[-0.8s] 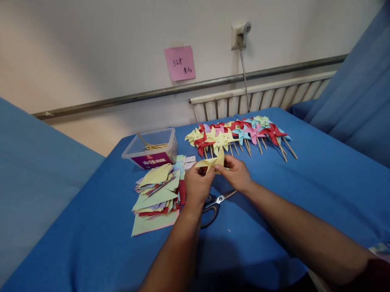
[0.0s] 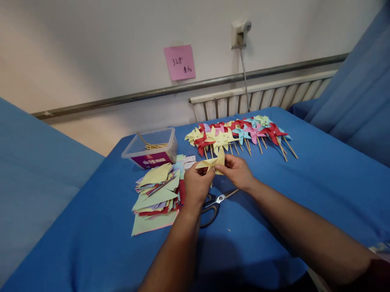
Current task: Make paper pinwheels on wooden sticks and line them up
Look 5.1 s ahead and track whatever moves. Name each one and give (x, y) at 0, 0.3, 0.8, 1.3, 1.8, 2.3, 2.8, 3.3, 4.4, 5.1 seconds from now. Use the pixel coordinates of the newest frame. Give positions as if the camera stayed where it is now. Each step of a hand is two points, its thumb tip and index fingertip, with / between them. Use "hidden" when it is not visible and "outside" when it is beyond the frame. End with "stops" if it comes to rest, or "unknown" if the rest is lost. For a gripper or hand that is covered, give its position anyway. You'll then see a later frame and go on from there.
yellow paper pinwheel: (214, 164) (215, 164) (216, 164) (215, 162) (215, 163) (215, 165) (221, 157) (211, 158) (212, 165) (213, 170)
left hand: (216, 167)/(212, 166) (217, 168)/(212, 170) (218, 167)/(214, 166) (216, 165)/(212, 167) (215, 165)/(212, 168) (215, 165)/(212, 168) (209, 165)/(210, 160) (218, 168)/(216, 161) (217, 168)/(216, 165) (222, 171)/(220, 172)
right hand: (215, 167)/(215, 164) (215, 168)/(215, 165) (216, 166)/(216, 164) (216, 165)/(215, 161) (215, 165)/(215, 161) (218, 162)/(214, 163) (221, 158)/(221, 156) (221, 169)/(213, 162) (216, 167)/(219, 167) (204, 144)/(197, 141)

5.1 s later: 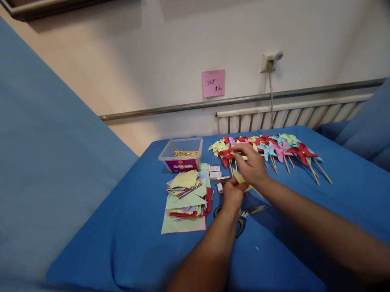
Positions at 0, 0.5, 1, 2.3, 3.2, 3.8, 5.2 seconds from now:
yellow paper pinwheel: (240, 179) hidden hidden (235, 169) stops

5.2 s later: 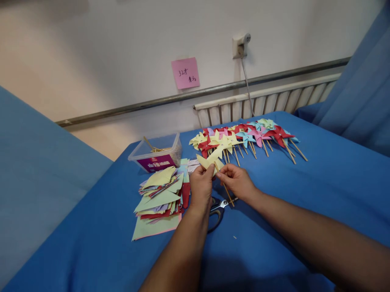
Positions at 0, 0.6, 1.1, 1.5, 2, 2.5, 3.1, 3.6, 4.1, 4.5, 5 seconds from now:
wooden stick: (225, 188) (225, 188) (226, 188) (223, 188) (223, 188) (222, 187) (222, 187) (222, 188) (223, 188) (225, 188) (218, 171)
right hand: (216, 174)/(221, 177) (216, 175)/(221, 178) (215, 175)/(220, 178) (216, 175)/(219, 178) (216, 174)/(218, 179) (216, 175)/(218, 178) (216, 175)/(219, 178) (216, 176)/(219, 179) (217, 176)/(220, 179) (218, 176)/(221, 179) (220, 176)/(216, 163)

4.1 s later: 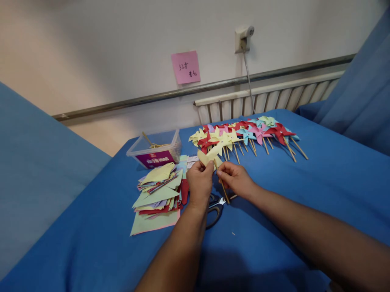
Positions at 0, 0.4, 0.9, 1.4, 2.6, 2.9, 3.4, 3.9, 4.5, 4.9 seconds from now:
yellow paper pinwheel: (210, 159) (210, 159) (209, 158) (208, 159) (209, 159) (209, 159) (212, 157) (221, 161) (224, 162) (224, 163)
wooden stick: (222, 185) (224, 185) (218, 168) (215, 164) hidden hidden (218, 166) (227, 186) (231, 189) (231, 190)
left hand: (213, 161)/(212, 165) (214, 161)/(213, 166) (214, 160)/(213, 164) (214, 161)/(212, 166) (215, 163)/(213, 166) (214, 162)/(213, 164) (219, 162)/(215, 161) (227, 165)/(223, 160) (230, 167)/(226, 164) (230, 169)/(227, 166)
right hand: (216, 173)/(219, 176) (217, 173)/(220, 176) (219, 173)/(215, 160) (221, 172)/(214, 160) (224, 174)/(215, 161) (223, 174)/(215, 160) (220, 173)/(221, 171) (223, 159)/(223, 160) (223, 162)/(221, 160) (224, 164)/(221, 162)

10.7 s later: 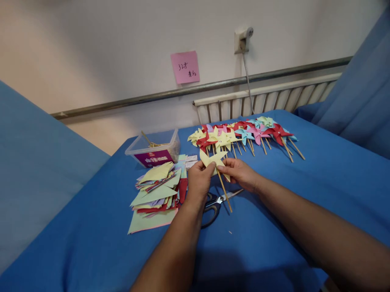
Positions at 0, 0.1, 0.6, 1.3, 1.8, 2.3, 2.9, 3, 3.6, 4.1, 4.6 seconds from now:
yellow paper pinwheel: (214, 161) (211, 160) (208, 160) (208, 157) (211, 154) (213, 155) (211, 158) (213, 160) (219, 167) (218, 165) (208, 164)
wooden stick: (224, 188) (223, 187) (221, 184) (220, 179) (223, 175) (222, 181) (215, 187) (216, 189) (218, 193) (217, 190) (215, 187)
left hand: (216, 162)/(215, 161) (213, 162)/(212, 161) (211, 160)/(208, 159) (205, 156)/(206, 160) (198, 154)/(201, 156) (209, 157)/(207, 158) (211, 159)/(207, 162) (214, 160)/(210, 163) (221, 165)/(218, 164) (219, 165)/(216, 165) (211, 162)/(208, 161)
right hand: (217, 168)/(220, 171) (215, 173)/(218, 174) (212, 177)/(216, 177) (213, 173)/(218, 175) (218, 167)/(218, 170) (218, 173)/(215, 175) (219, 167)/(215, 167) (222, 161)/(220, 162) (223, 161)/(218, 160) (223, 160)/(221, 161) (219, 163)/(221, 159)

